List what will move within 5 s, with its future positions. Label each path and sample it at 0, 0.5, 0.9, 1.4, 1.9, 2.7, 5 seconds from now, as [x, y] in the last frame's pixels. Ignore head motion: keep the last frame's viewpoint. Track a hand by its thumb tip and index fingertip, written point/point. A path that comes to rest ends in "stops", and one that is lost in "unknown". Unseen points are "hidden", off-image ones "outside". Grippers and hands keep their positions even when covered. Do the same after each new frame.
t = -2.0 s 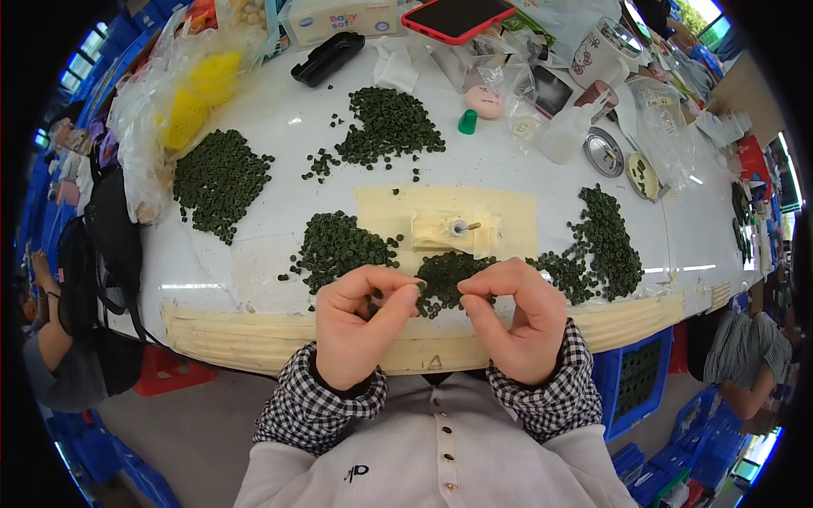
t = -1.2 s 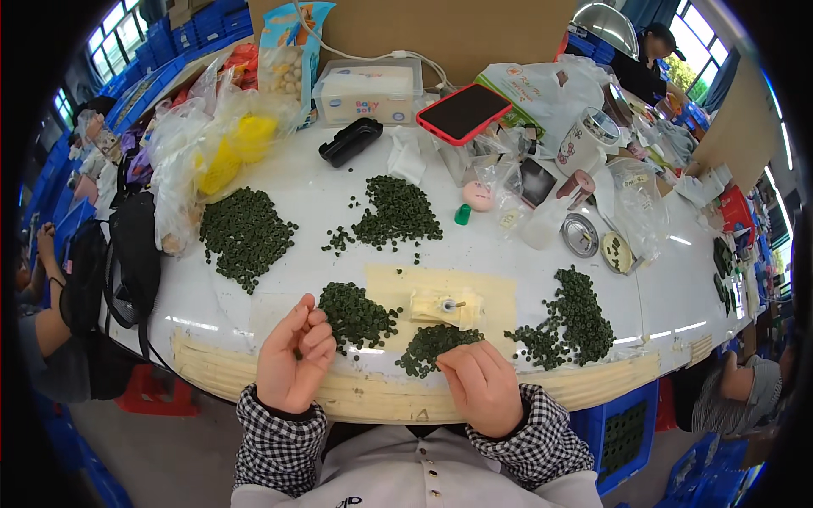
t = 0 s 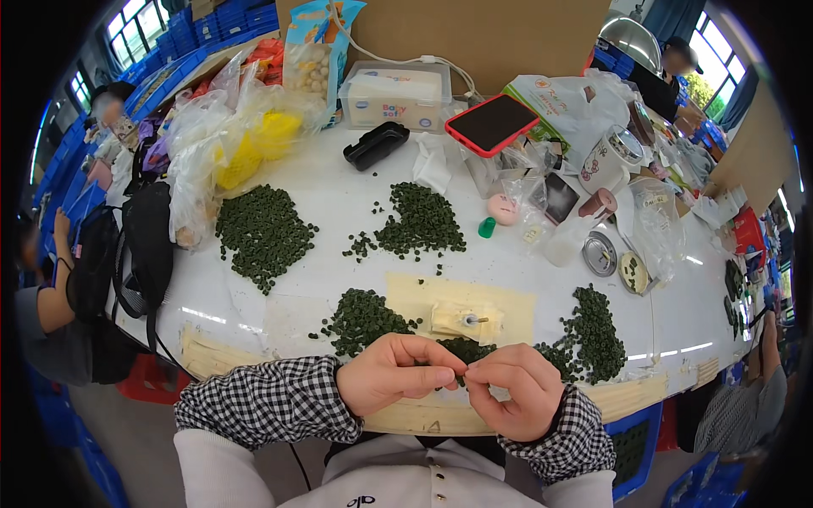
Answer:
left hand: [443, 373]/[461, 368] [439, 367]/[459, 354] [439, 368]/[455, 358] [437, 367]/[451, 356] [439, 373]/[457, 370] [437, 375]/[445, 376] [343, 294]/[348, 290]
right hand: [476, 377]/[478, 371] [475, 372]/[476, 360] [473, 371]/[472, 359] [467, 376]/[467, 363] [463, 385]/[464, 371] [459, 378]/[464, 368] unknown

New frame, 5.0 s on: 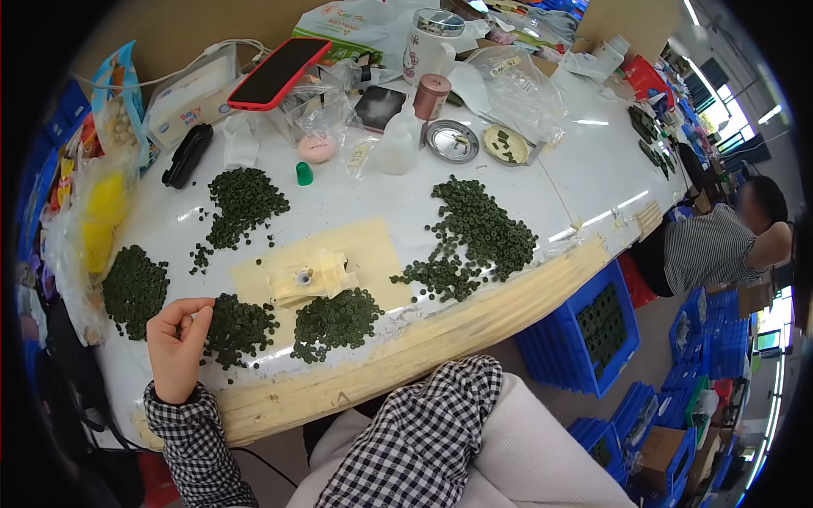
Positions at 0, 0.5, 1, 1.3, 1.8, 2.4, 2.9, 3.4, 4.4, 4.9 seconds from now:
small dark green cap: hidden hidden hidden hidden hidden hidden [286, 309] [292, 321] [292, 319] [301, 320]
handful of dark green caps: hidden hidden [185, 372] [244, 380] [275, 388] [260, 357] [246, 323] [252, 331] stops
left hand: [205, 312]/[209, 306] [181, 305]/[192, 299] [171, 346]/[162, 318] [233, 363]/[221, 331] [271, 377]/[268, 338] [283, 353]/[300, 336] [273, 317]/[288, 298] [282, 332]/[293, 311] [293, 333]/[285, 313] [288, 327]/[308, 322]

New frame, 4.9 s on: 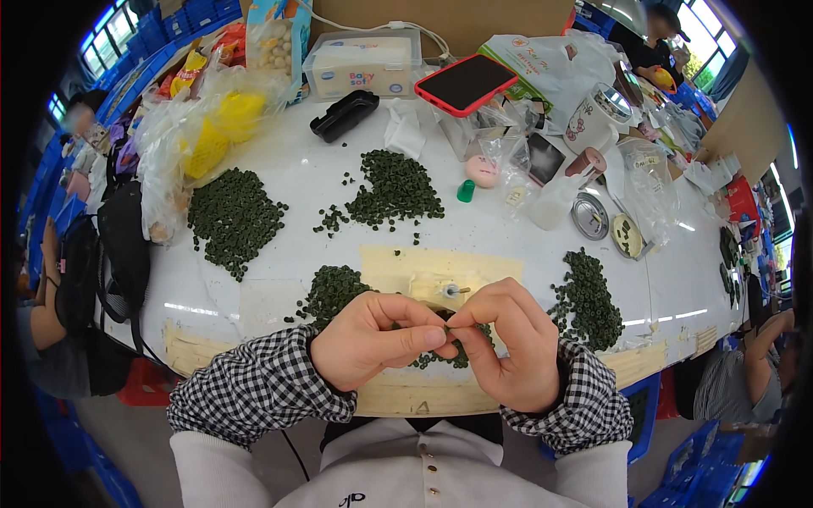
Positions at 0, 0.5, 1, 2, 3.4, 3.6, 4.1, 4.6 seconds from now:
small dark green cap: [446, 329] [444, 326] [435, 308] [445, 326] hidden hidden hidden hidden
handful of dark green caps: [388, 317] [389, 320] [381, 312] [384, 323] [288, 317] [322, 369] [357, 391] [384, 387]
left hand: [431, 331]/[447, 332] [431, 332]/[444, 324] [423, 319]/[434, 308] [431, 331]/[437, 328] [291, 295]/[300, 272] [317, 342]/[329, 314] [355, 342]/[379, 347] [389, 341]/[412, 338]
right hand: [460, 326]/[464, 315] [462, 328]/[462, 317] [459, 330]/[449, 309] [455, 335]/[462, 319] [500, 348]/[504, 341] [496, 352]/[499, 344] [477, 336]/[482, 332] [491, 352]/[480, 342]

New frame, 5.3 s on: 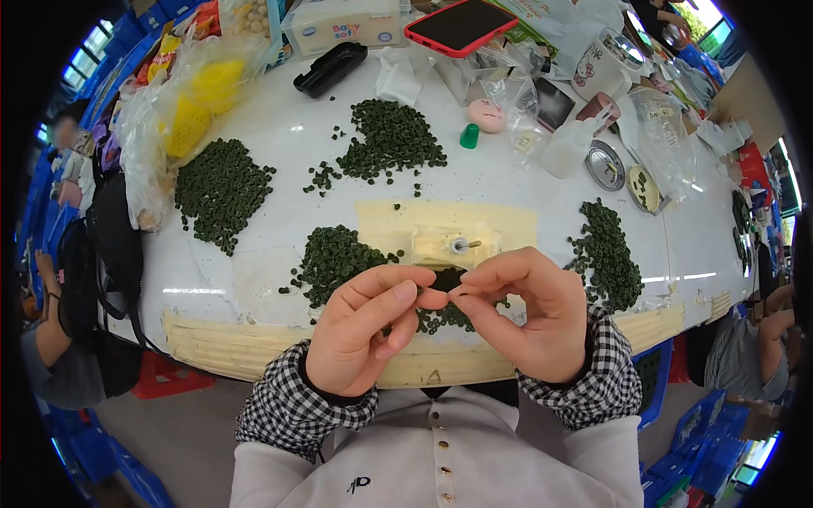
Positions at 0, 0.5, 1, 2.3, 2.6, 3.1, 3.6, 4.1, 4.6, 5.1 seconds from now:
small dark green cap: hidden hidden [428, 299] hidden hidden [419, 283] [436, 298] [436, 311] [442, 311] [442, 314]
handful of dark green caps: [385, 330] [385, 334] hidden hidden hidden hidden hidden hidden [396, 312] [386, 320]
left hand: [400, 288]/[426, 274] [402, 287]/[424, 275] [408, 298]/[427, 285] [403, 291]/[425, 275] [406, 290]/[426, 272] [406, 289]/[424, 270] [419, 297]/[442, 283] [419, 305]/[443, 294] [428, 314]/[441, 306] [429, 323]/[433, 312]
right hand: [473, 302]/[463, 282] [469, 299]/[457, 284] [470, 300]/[466, 284] [460, 302]/[461, 289] [462, 304]/[463, 291] [464, 293]/[466, 280] [460, 299]/[465, 285] [460, 322]/[454, 309] stops

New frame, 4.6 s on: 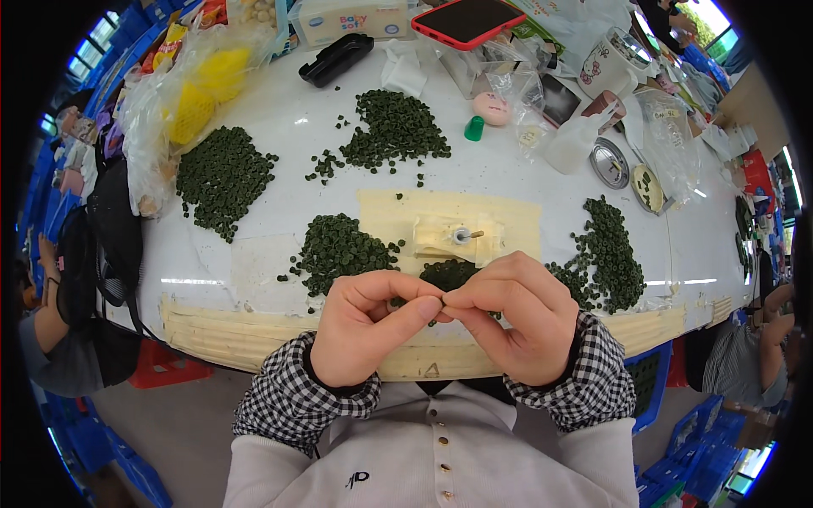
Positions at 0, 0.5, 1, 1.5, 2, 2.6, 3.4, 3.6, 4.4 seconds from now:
small dark green cap: [442, 302] [442, 306] [404, 281] hidden hidden hidden hidden hidden hidden
handful of dark green caps: [395, 302] [385, 310] [337, 310] [294, 309] [381, 347] [385, 339] [390, 327] [388, 325] [401, 322]
left hand: [428, 305]/[441, 298] [429, 315]/[433, 304] [387, 291]/[388, 283] [305, 274]/[308, 240] [381, 303]/[408, 298] [399, 316]/[415, 303] [429, 319]/[440, 294] [426, 314]/[438, 293] [439, 323]/[447, 292]
right hand: [459, 308]/[460, 294] [460, 310]/[457, 294] [454, 303]/[455, 288] [455, 311]/[449, 298] [472, 311]/[458, 292] [476, 304]/[469, 293] [474, 319]/[469, 305] stops

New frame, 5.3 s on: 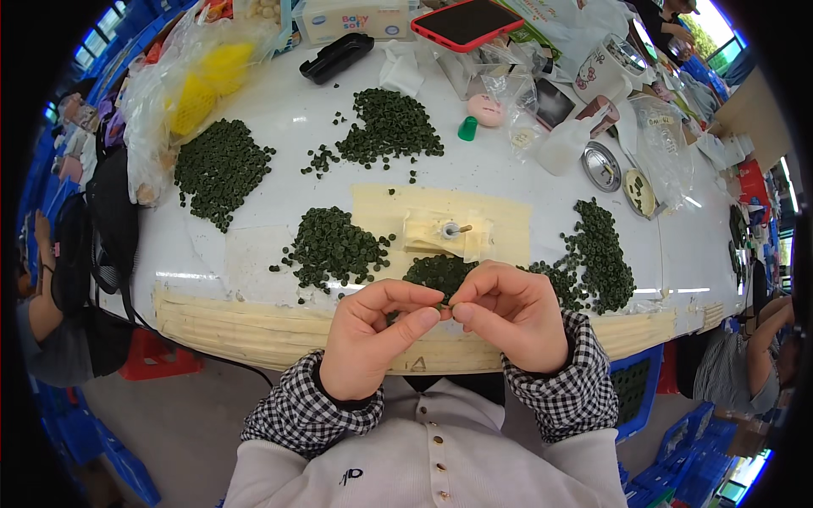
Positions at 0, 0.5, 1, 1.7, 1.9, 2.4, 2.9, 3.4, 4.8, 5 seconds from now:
small dark green cap: [441, 306] [448, 311] [454, 315] [451, 311] [440, 307] [450, 315] [453, 321] [449, 312] hidden hidden
handful of dark green caps: [391, 316] [392, 322] [398, 324] [398, 320] [394, 311] [404, 313] [407, 320] [392, 322] hidden hidden
left hand: [427, 316]/[434, 296] [438, 321]/[444, 304] [441, 325]/[450, 304] [436, 319]/[446, 303] [430, 310]/[441, 294] [438, 317]/[451, 305] [439, 325]/[453, 321] [434, 318]/[444, 311] [322, 267]/[321, 260] [267, 261]/[270, 243]
right hand: [463, 313]/[456, 303] [463, 316]/[461, 306] [463, 321]/[469, 309] [459, 321]/[466, 311] [459, 310]/[457, 300] [456, 318]/[461, 305] [454, 335]/[462, 314] [463, 314]/[454, 303] [458, 302]/[455, 290] [475, 301]/[477, 291]

